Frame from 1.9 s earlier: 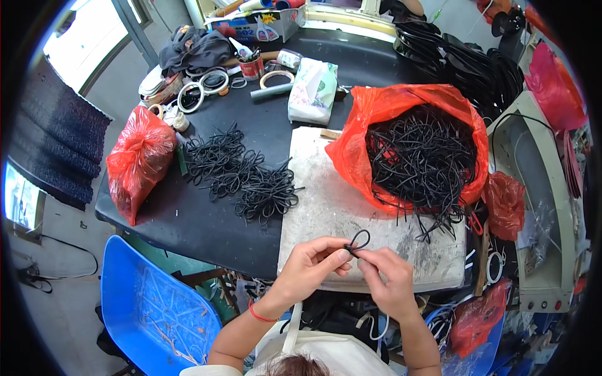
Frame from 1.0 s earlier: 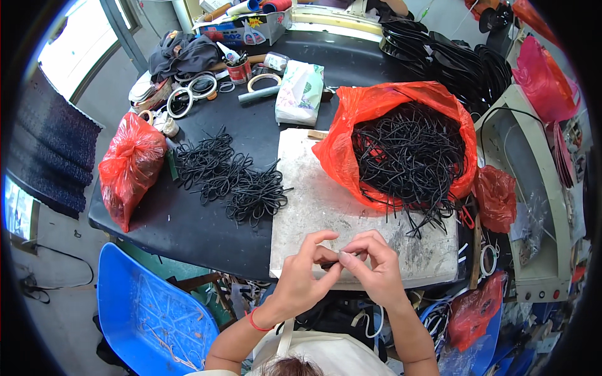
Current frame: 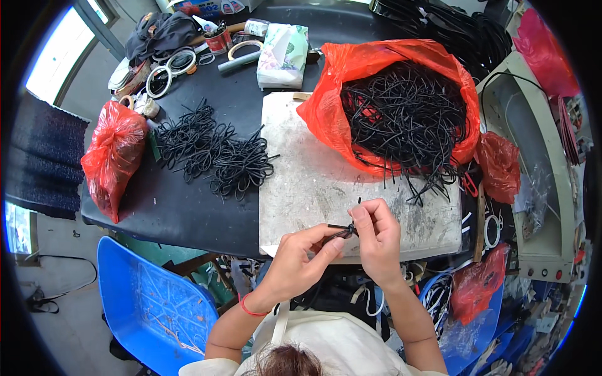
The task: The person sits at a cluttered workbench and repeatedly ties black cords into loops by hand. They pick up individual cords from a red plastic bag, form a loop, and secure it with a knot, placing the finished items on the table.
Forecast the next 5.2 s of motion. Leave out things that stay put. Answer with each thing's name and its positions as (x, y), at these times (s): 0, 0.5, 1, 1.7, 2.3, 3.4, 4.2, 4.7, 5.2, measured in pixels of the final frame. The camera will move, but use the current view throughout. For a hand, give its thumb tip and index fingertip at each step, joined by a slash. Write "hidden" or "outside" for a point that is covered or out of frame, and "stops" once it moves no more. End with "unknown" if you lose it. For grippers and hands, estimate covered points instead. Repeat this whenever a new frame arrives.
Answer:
black cord: (349, 229) (355, 236) (336, 226) (328, 214) (341, 241) (342, 230) (350, 226) (338, 220) (341, 223)
left hand: (342, 242)/(344, 236) (350, 250)/(351, 244) (329, 231)/(333, 231) (325, 215)/(332, 212) (342, 241)/(346, 246) (332, 237)/(339, 225) (340, 236)/(343, 232) (330, 223)/(336, 231) (319, 222)/(331, 222)
right hand: (354, 211)/(353, 216) (358, 206)/(360, 225) (344, 236)/(339, 227) (355, 234)/(354, 224) (349, 222)/(348, 222) (361, 232)/(357, 227) (358, 213)/(358, 224) (349, 231)/(345, 224) (363, 221)/(347, 224)

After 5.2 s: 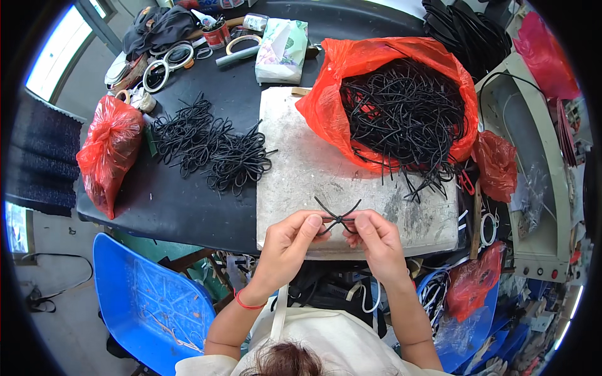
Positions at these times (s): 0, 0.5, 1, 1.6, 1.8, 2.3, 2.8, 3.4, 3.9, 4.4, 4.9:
black cord: (339, 219) (339, 221) (335, 218) (343, 235) (341, 234) (350, 233) (349, 237) (328, 219) hidden hidden hidden
left hand: (317, 218)/(329, 218) (330, 226)/(330, 223) (326, 222)/(329, 218) (338, 233)/(348, 235) (333, 230)/(343, 229) (346, 242)/(345, 235) (341, 249)/(338, 241) (315, 217)/(321, 215) (266, 169)/(256, 152) (328, 217)/(328, 202) (318, 230)/(321, 222)
right hand: (361, 218)/(344, 220) (344, 230)/(341, 223) (346, 223)/(343, 221) (351, 212)/(340, 217) (356, 209)/(347, 210) (352, 221)/(355, 232) (355, 215)/(356, 230) (354, 213)/(347, 208) (393, 149)/(389, 136) (345, 219)/(339, 207) (351, 220)/(341, 212)

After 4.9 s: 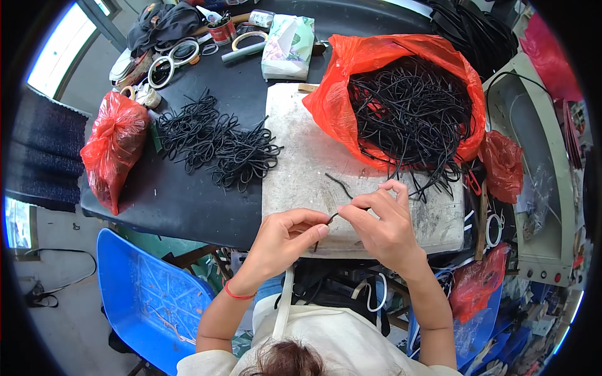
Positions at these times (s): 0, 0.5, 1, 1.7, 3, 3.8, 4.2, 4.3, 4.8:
black cord: (332, 218) (325, 179) (322, 193) (326, 205) (336, 210) (328, 231) (357, 233) stops
left hand: (324, 228)/(327, 220) (323, 210)/(330, 206) (322, 206)/(326, 198) (317, 203)/(326, 204) (325, 218)/(330, 206) (335, 237)/(334, 206) (351, 243)/(349, 208) (354, 240)/(353, 218) (353, 241)/(354, 238)
right hand: (358, 218)/(348, 210) (352, 203)/(353, 190) (342, 215)/(337, 203) (344, 215)/(343, 206) (340, 239)/(329, 229) (345, 221)/(344, 217) (362, 204)/(359, 212) (364, 204)/(361, 213) (361, 220)/(360, 228)

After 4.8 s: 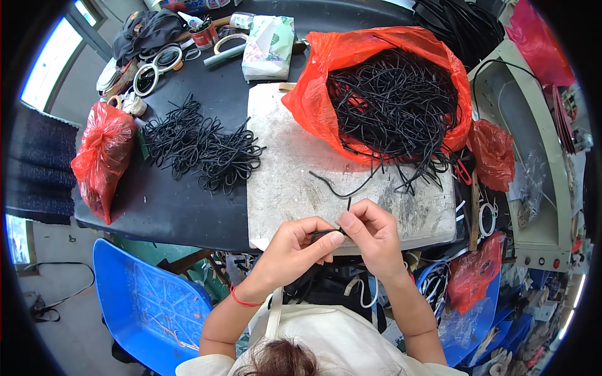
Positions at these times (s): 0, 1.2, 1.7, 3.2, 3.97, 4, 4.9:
black cord: (340, 229) (332, 221) (349, 229) (331, 206) (339, 216) (340, 217) hidden
black cord: (350, 195) (350, 195) (350, 195) (350, 195) (350, 195) (350, 195) (332, 213)
left hand: (339, 238)/(341, 235) (325, 226)/(328, 225) (341, 241)/(341, 233) (326, 213)/(328, 202) (333, 222)/(336, 216) (333, 221)/(336, 214) (318, 224)/(323, 211)
right hand: (345, 216)/(345, 224) (343, 232)/(335, 225) (349, 205)/(353, 227) (345, 216)/(341, 208) (348, 203)/(346, 208) (348, 204)/(348, 211) (336, 215)/(338, 208)

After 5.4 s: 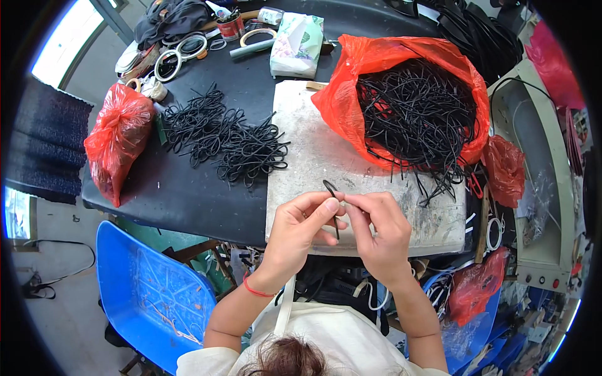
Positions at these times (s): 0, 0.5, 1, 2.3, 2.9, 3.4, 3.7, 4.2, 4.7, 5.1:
black cord: (331, 191) (331, 174) (320, 190) (345, 207) (344, 209) (347, 228) (348, 235) (353, 231) (349, 232) (345, 221)
left hand: (333, 203)/(341, 198) (329, 202)/(338, 196) (315, 194)/(325, 189) (335, 216)/(342, 201) (337, 215)/(335, 202) (339, 237)/(339, 205) (340, 242)/(339, 206) (349, 237)/(347, 238) (342, 243)/(346, 238) (338, 231)/(344, 227)
right hand: (356, 209)/(355, 196) (361, 208)/(363, 194) (352, 218)/(349, 207) (355, 218)/(352, 210) (350, 220)/(351, 220) (354, 210)/(356, 210) (356, 213)/(353, 220) (354, 218)/(354, 228) (358, 203)/(359, 223) (355, 216)/(353, 218)

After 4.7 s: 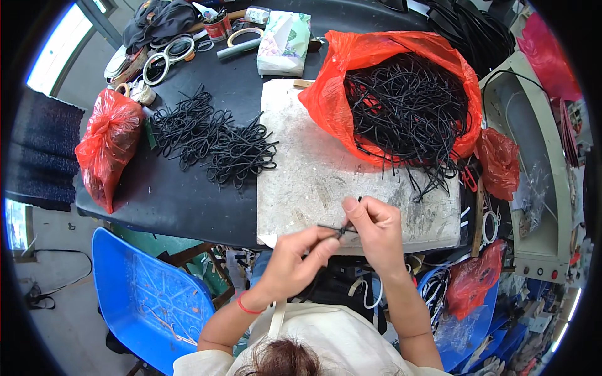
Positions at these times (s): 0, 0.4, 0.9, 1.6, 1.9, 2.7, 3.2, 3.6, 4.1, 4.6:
black cord: (341, 230) (336, 220) (349, 226) (352, 241) (340, 216) (346, 234) (335, 206) (339, 211) (271, 169) hidden
left hand: (334, 242)/(339, 237) (330, 230)/(336, 225) (342, 236)/(343, 225) (346, 249)/(343, 242) (332, 221)/(331, 221) (344, 233)/(354, 235) (329, 211)/(335, 201) (333, 217)/(333, 215) (260, 169)/(258, 175) (346, 228)/(352, 211)
right hand: (349, 201)/(351, 221) (346, 215)/(344, 216) (351, 208)/(354, 216) (349, 214)/(352, 222) (348, 216)/(346, 220) (353, 206)/(343, 217) (361, 210)/(355, 205) (348, 221)/(343, 213) (372, 175)/(372, 164) (370, 220)/(371, 213)

